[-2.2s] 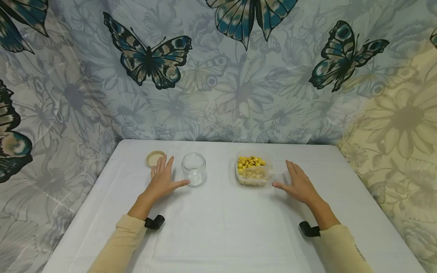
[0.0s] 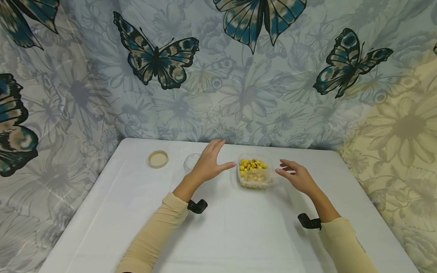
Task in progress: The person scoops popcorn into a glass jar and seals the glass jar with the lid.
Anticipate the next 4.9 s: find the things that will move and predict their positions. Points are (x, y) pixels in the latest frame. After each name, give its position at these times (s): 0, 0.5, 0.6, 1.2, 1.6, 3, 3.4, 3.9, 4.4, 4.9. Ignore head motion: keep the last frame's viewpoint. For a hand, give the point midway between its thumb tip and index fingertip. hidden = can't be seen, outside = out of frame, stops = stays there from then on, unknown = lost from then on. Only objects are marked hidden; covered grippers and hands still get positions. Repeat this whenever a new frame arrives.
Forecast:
translucent plastic scoop: (260, 175) (260, 175) (260, 175) (260, 175) (260, 175) (275, 160) (268, 166) (261, 170) stops
left hand: (236, 152) (245, 158) (245, 159) (248, 165) (250, 169) stops
right hand: (285, 165) (287, 166) (286, 167) (284, 170) (284, 171) (294, 147) (287, 153) (282, 165) stops

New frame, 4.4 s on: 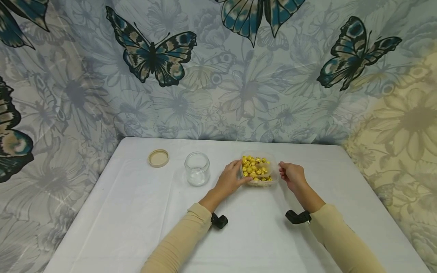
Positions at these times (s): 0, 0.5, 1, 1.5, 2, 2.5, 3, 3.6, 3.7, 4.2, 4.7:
translucent plastic scoop: (264, 168) (264, 167) (265, 167) (265, 166) (265, 165) (266, 165) (266, 165) (266, 164) (266, 165) (266, 162) (264, 159)
right hand: (285, 163) (285, 163) (290, 163) (292, 162) (293, 160) (295, 159) (295, 159) (295, 158) (295, 158) (295, 156) (295, 151)

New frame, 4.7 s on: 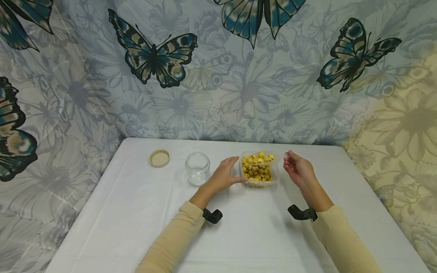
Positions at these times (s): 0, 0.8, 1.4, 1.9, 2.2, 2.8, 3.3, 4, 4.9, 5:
translucent plastic scoop: (264, 159) (259, 153) (253, 149) (245, 150) (239, 151) (229, 153) (225, 155) (224, 155) (218, 152) (217, 153)
left hand: (249, 168) (245, 160) (235, 154) (226, 153) (221, 154) (206, 157) (201, 164) stops
right hand: (295, 152) (289, 145) (282, 142) (274, 142) (268, 142) (257, 146) (253, 148) (251, 147) (241, 139) (240, 138)

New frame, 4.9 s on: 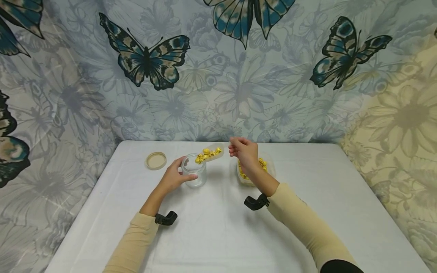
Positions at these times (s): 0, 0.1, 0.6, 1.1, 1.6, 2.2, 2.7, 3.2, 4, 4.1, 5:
translucent plastic scoop: (213, 153) (212, 153) (212, 152) (213, 151) (212, 153) (212, 153) (212, 154) (212, 153) (217, 150) (218, 150) (237, 146)
left hand: (198, 166) (198, 166) (198, 166) (199, 166) (198, 166) (198, 166) (198, 166) (198, 166) (198, 162) (199, 161) (212, 154)
right hand: (236, 139) (235, 138) (234, 137) (237, 138) (235, 140) (236, 142) (236, 142) (236, 141) (243, 138) (245, 137) (265, 134)

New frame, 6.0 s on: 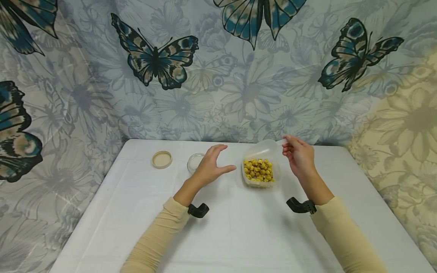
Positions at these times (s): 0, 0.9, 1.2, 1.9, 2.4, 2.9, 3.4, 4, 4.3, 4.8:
translucent plastic scoop: (264, 149) (272, 158) (274, 161) (272, 167) (271, 171) stops
left hand: (237, 157) (250, 165) (252, 168) (254, 169) stops
right hand: (292, 135) (299, 143) (297, 145) (291, 149) (293, 160) (287, 165) (288, 166) (292, 166) (290, 166) (295, 167)

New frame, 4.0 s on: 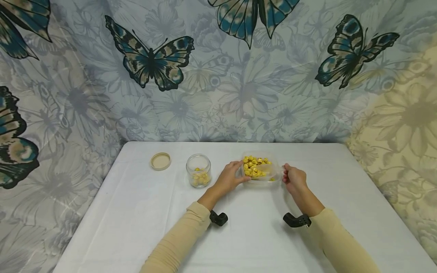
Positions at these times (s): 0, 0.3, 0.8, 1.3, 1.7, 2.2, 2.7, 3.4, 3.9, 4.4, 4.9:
translucent plastic scoop: (266, 170) (264, 170) (267, 170) (266, 170) (266, 170) (266, 170) (266, 168) (266, 165) (263, 161) (260, 158) (255, 153)
right hand: (291, 165) (288, 164) (294, 165) (294, 165) (294, 164) (294, 163) (294, 162) (295, 158) (292, 153) (290, 149) (285, 144)

